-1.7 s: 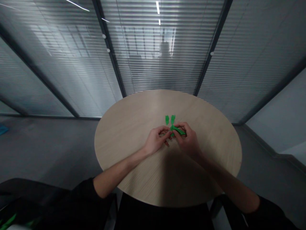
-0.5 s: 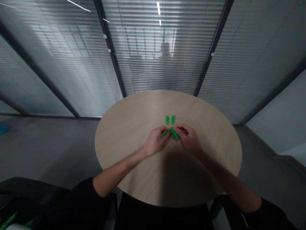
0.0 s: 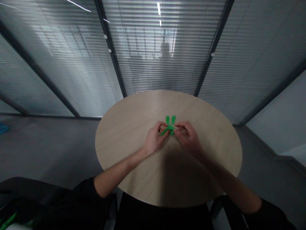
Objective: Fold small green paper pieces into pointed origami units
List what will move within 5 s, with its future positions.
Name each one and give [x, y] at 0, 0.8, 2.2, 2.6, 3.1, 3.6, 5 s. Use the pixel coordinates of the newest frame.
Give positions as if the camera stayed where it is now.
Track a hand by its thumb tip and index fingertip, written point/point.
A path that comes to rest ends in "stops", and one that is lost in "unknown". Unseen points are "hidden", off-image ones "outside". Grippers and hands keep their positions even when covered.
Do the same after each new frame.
green folded origami paper: [170, 128] [172, 128] [166, 133] [165, 133] [165, 132] stops
right hand: [174, 130]/[175, 127] [176, 131]/[176, 128] [174, 133]/[174, 133] stops

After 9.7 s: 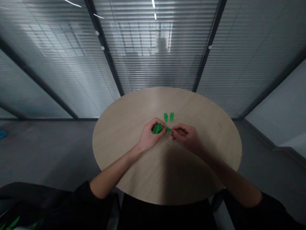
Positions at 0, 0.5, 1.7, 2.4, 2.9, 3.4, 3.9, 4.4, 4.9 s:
left hand: [167, 128]/[164, 128] [167, 128]/[165, 128] [166, 127]/[164, 128] [169, 130]/[165, 129] [168, 132]/[167, 130] [168, 135]/[168, 128] [168, 136]/[169, 126] stops

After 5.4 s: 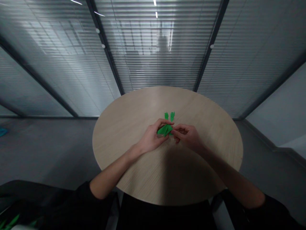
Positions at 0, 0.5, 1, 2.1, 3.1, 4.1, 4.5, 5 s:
left hand: [168, 136]/[171, 124] [167, 137]/[172, 124] [167, 139]/[173, 125] [168, 137]/[172, 124] [168, 139]/[173, 124] [168, 138]/[173, 124] [168, 138]/[173, 122] [170, 135]/[169, 131]

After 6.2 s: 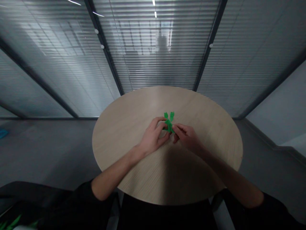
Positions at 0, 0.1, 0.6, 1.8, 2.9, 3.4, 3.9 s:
left hand: [169, 133]/[169, 130] [167, 130]/[167, 128] [167, 127]/[168, 128] [169, 128]/[171, 128] [168, 127]/[166, 121] [168, 126]/[165, 120] [165, 125]/[167, 123]
right hand: [172, 126]/[170, 133] [174, 125]/[170, 134] [174, 130]/[170, 122] [174, 129]/[173, 127] [174, 129]/[174, 128] [175, 128]/[174, 125] [175, 127]/[174, 124]

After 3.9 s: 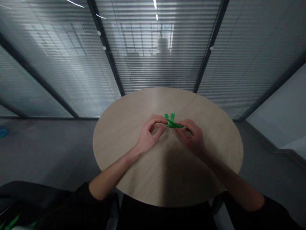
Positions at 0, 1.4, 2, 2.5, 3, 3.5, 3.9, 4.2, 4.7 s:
green folded origami paper: [174, 125] [174, 126] [173, 127] [173, 128] [175, 130] [176, 131] [174, 134] stops
left hand: [166, 126]/[168, 124] [169, 128]/[167, 124] [169, 129]/[169, 127] [169, 129]/[168, 128] [170, 130]/[169, 131] stops
right hand: [176, 128]/[175, 125] [177, 129]/[175, 127] [177, 129]/[174, 128] [176, 129]/[174, 128] [174, 131]/[173, 131] stops

